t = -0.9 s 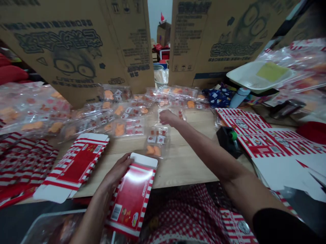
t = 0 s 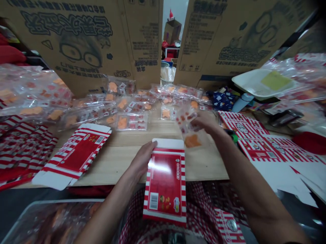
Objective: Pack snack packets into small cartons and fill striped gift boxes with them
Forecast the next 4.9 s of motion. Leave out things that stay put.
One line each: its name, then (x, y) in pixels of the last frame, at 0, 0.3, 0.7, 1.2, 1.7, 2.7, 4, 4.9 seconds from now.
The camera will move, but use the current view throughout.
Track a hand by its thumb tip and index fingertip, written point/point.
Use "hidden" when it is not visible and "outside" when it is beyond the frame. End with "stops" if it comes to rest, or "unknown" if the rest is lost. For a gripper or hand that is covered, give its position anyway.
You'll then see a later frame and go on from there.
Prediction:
red and white striped carton: (166, 180) (171, 196) (171, 200) (174, 202) (176, 203) (172, 200) (162, 147) (164, 142)
clear snack packet: (188, 126) (184, 116) (192, 118) (184, 142) (182, 147) (170, 159) hidden hidden
left hand: (161, 142)/(163, 145) (159, 151)/(165, 155) (155, 156)/(163, 159) (154, 154)/(167, 159) (162, 159)/(166, 159) (150, 155)/(164, 157) (151, 142)/(151, 138) unknown
right hand: (186, 115)/(187, 114) (191, 118)/(189, 110) (197, 124)/(196, 112) (190, 143)/(189, 130) (191, 151)/(184, 135) (177, 149)/(174, 151) (180, 146)/(177, 146) (183, 138)/(178, 129)

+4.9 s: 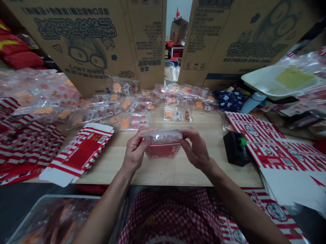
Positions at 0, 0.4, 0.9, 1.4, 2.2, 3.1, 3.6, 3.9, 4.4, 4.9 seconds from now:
red and white striped carton: (162, 145) (162, 147) (163, 151) (163, 161) (164, 161) (194, 152) (196, 151) (195, 150) (194, 154) (192, 152)
right hand: (183, 142)/(177, 132) (182, 153)/(172, 146) (176, 151)/(173, 148) (175, 141)/(167, 140) (183, 154)/(173, 149) (249, 154)/(249, 149) (247, 153)/(252, 157) (239, 158)/(246, 164) (215, 166)/(209, 154) (188, 150)/(190, 135)

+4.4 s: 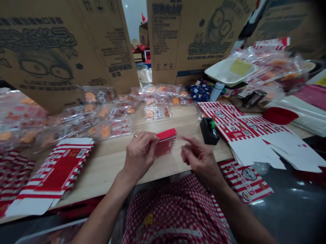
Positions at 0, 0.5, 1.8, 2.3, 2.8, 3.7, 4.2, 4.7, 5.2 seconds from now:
red and white striped carton: (165, 142) (162, 141) outside outside outside hidden hidden hidden hidden
red and white striped carton: (55, 175) (55, 175) (55, 175) (55, 175) (56, 172) (147, 169) (155, 162) (155, 151) (161, 145)
black tape dispenser: (209, 131) (209, 131) hidden hidden (199, 126) (204, 127) stops
right hand: (185, 149)/(180, 140) (161, 141)/(165, 129) unknown

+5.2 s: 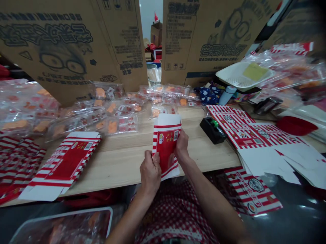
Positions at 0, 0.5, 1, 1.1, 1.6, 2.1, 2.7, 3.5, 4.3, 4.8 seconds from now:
red and white striped carton: (167, 146) (159, 170) (162, 193) (163, 194) (164, 195) (166, 197) (164, 195) (166, 199) stops
left hand: (154, 152)/(155, 155) (146, 149)/(143, 140) (151, 156)/(149, 152) (152, 156)/(152, 152) (159, 159)/(158, 158) (152, 164)/(156, 163) (155, 163)/(158, 160) (156, 166)/(161, 163) (160, 167)/(163, 167) (160, 168)/(167, 166)
right hand: (180, 128)/(174, 135) (169, 145)/(170, 135) (172, 156)/(172, 150) (173, 156)/(170, 148) (170, 157)/(168, 157) (176, 162)/(167, 162) (173, 163)/(171, 165) (175, 167)/(177, 165) (178, 166)/(179, 168) (179, 166)/(180, 171)

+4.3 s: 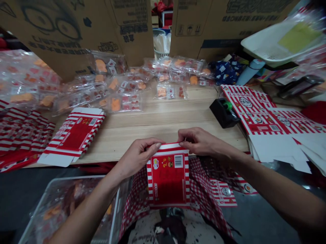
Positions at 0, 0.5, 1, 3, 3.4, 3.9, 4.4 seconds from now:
red and white striped carton: (169, 176) (168, 175) (162, 127) (179, 111) (179, 114) (178, 117) (179, 118)
black tape dispenser: (225, 113) (225, 113) (225, 113) (232, 105) (229, 107) (227, 107) (224, 109)
left hand: (163, 145)/(166, 145) (163, 146)/(170, 145) (150, 130)/(145, 112) (168, 101)/(171, 98) (173, 107)/(177, 104) (173, 110)/(177, 107) (175, 114)/(175, 113)
right hand: (182, 146)/(183, 148) (184, 146)/(184, 151) (193, 125)/(191, 121) (238, 113)/(236, 114) (227, 114)/(228, 115) (225, 118)/(228, 119) unknown

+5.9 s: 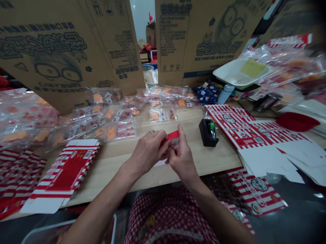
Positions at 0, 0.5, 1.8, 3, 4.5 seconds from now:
red and white striped carton: (169, 143) (155, 160) (151, 172) (164, 185) (175, 203)
clear snack packet: (163, 115) (163, 115) (184, 137) (160, 137) (173, 143)
left hand: (167, 142)/(165, 145) (134, 152)/(128, 153) (154, 163)/(142, 153) (151, 147)/(144, 140) (155, 175)/(161, 166)
right hand: (168, 151)/(179, 128) (209, 138)/(205, 131) (194, 143)/(187, 136) (169, 129)/(169, 130) (176, 126)/(170, 127)

